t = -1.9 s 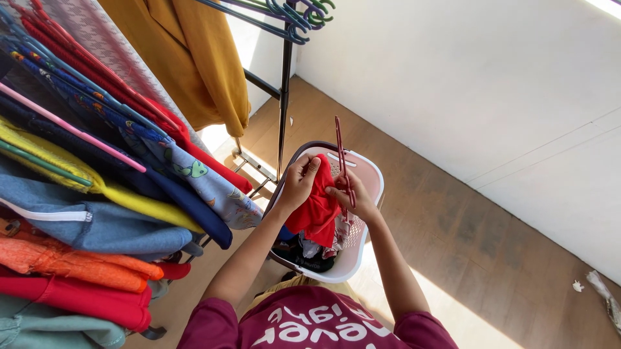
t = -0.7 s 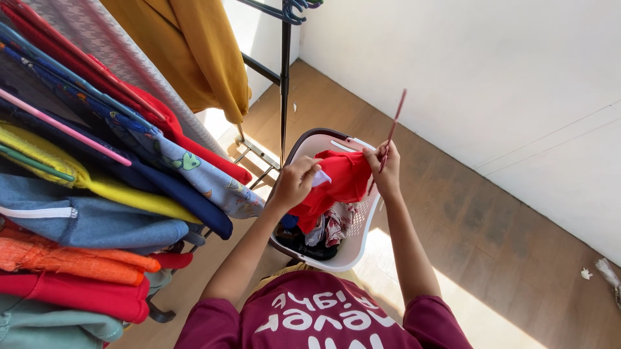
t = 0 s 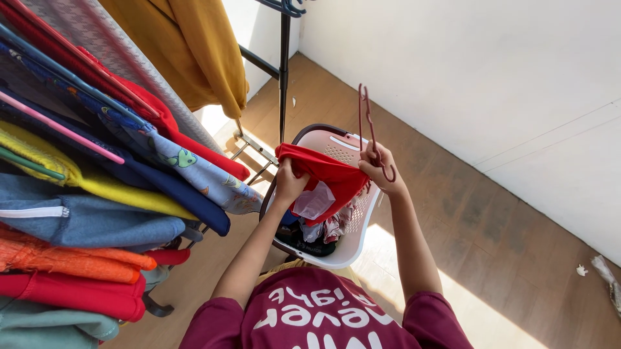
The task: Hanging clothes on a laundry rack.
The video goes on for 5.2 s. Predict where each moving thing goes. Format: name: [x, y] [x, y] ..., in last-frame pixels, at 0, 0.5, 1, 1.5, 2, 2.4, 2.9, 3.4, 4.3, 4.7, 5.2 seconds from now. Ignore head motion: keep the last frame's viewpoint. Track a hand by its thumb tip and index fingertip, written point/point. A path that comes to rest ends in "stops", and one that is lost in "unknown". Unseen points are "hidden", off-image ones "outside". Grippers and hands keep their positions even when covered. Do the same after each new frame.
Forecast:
small red shirt with a white patch: [325, 181] [330, 180] [326, 188] [325, 192] [333, 176] [355, 119] [341, 185] [337, 184] [346, 174] [351, 173] [356, 175]
maroon plastic hanger with a heart shape: [371, 141] [378, 134] [365, 137] [351, 142] [388, 161] [389, 194] [387, 165] [370, 143] [370, 145] [379, 147] [394, 153]
left hand: [310, 173]/[296, 152] [308, 163]/[305, 150] [317, 172]/[322, 163] [323, 176]/[327, 168] [294, 154]/[297, 149] [294, 184]/[315, 174] [299, 174]/[318, 159] [319, 160]/[335, 146] [309, 142]/[312, 138] [306, 153]/[308, 152] [313, 160]/[317, 145]
right hand: [361, 160]/[377, 157] [356, 151]/[368, 151] [340, 157]/[353, 151] [340, 168]/[346, 149] [378, 170]/[376, 164] [394, 193]/[394, 190] [386, 173]/[378, 169] [371, 145]/[368, 144] [363, 152]/[368, 150] [375, 156]/[378, 153] [387, 161]/[390, 158]

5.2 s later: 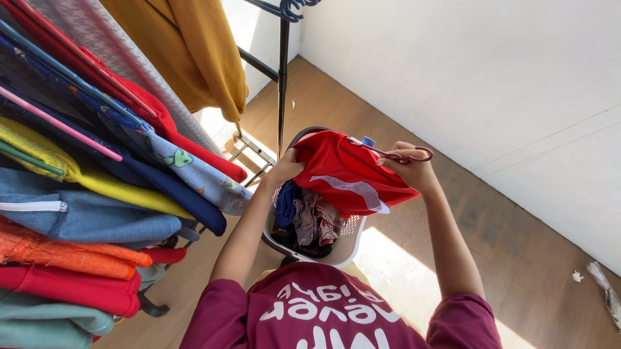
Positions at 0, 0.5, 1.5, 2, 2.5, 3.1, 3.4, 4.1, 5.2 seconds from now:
small red shirt with a white patch: [349, 176] [348, 177] [337, 189] [323, 167] [324, 163] [318, 157] [317, 167] [322, 168] [338, 152]
maroon plastic hanger with a heart shape: [386, 155] [387, 151] [348, 151] [323, 118] [318, 109] [305, 107] [306, 115] [310, 123] [349, 92]
left hand: [308, 162]/[311, 147] [243, 129]/[234, 120] [319, 152]/[317, 143] [278, 116]/[278, 115] [274, 113]/[274, 111] [263, 111]/[263, 112] [262, 115]/[262, 114] [264, 119]/[265, 120] [292, 95]/[291, 87]
right hand: [380, 162]/[382, 160] [385, 157]/[390, 156] [348, 158]/[352, 155] [388, 153]/[385, 147] [384, 152]/[388, 145] [380, 150]/[370, 151] [346, 177]/[343, 170] [367, 203]/[360, 195] [381, 108]/[392, 111]

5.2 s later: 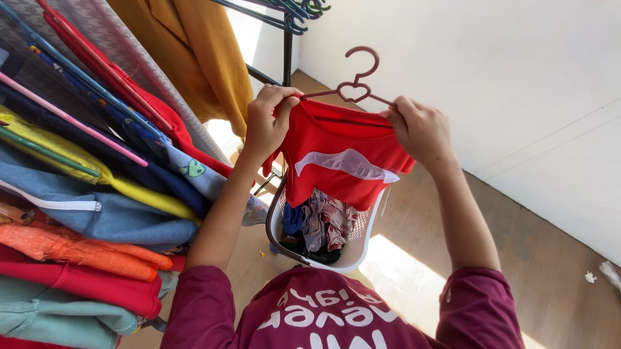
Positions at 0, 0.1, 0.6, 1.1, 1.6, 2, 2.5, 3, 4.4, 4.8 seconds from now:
small red shirt with a white patch: [344, 153] [350, 147] [357, 138] [353, 140] [346, 152] [334, 158] [349, 163] [353, 159] [242, 82] [192, 60]
maroon plastic hanger with a heart shape: [353, 94] [367, 80] [405, 65] [385, 80] [376, 84] [368, 98] [355, 109] [363, 107] outside outside
left hand: [298, 99]/[298, 92] [302, 107]/[293, 82] [253, 87]/[254, 88] [287, 107]/[284, 99] [284, 103]/[293, 86] [291, 99]/[289, 104] [300, 103]/[299, 99] [287, 104]/[289, 102] outside outside
right hand: [385, 109]/[396, 111] [401, 94]/[413, 100] [434, 76]/[436, 70] [417, 89]/[414, 82] [405, 92]/[403, 83] [389, 106]/[388, 97] [373, 119]/[367, 115] [380, 117]/[374, 113] outside [161, 8]/[160, 8]

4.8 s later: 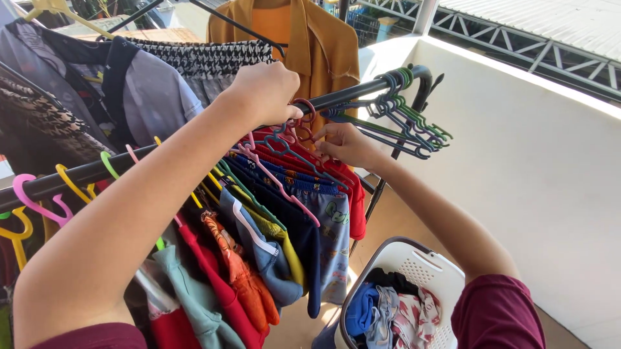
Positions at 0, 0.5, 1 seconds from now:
small red shirt with a white patch: [335, 179] [354, 208] [354, 208]
maroon plastic hanger with a heart shape: [304, 133] [327, 162] [327, 162]
left hand: [300, 121]/[281, 105] [339, 154]/[336, 144] [398, 288]/[394, 281]
right hand: [319, 145]/[316, 144] [385, 166]/[387, 166] [404, 295]/[402, 282]

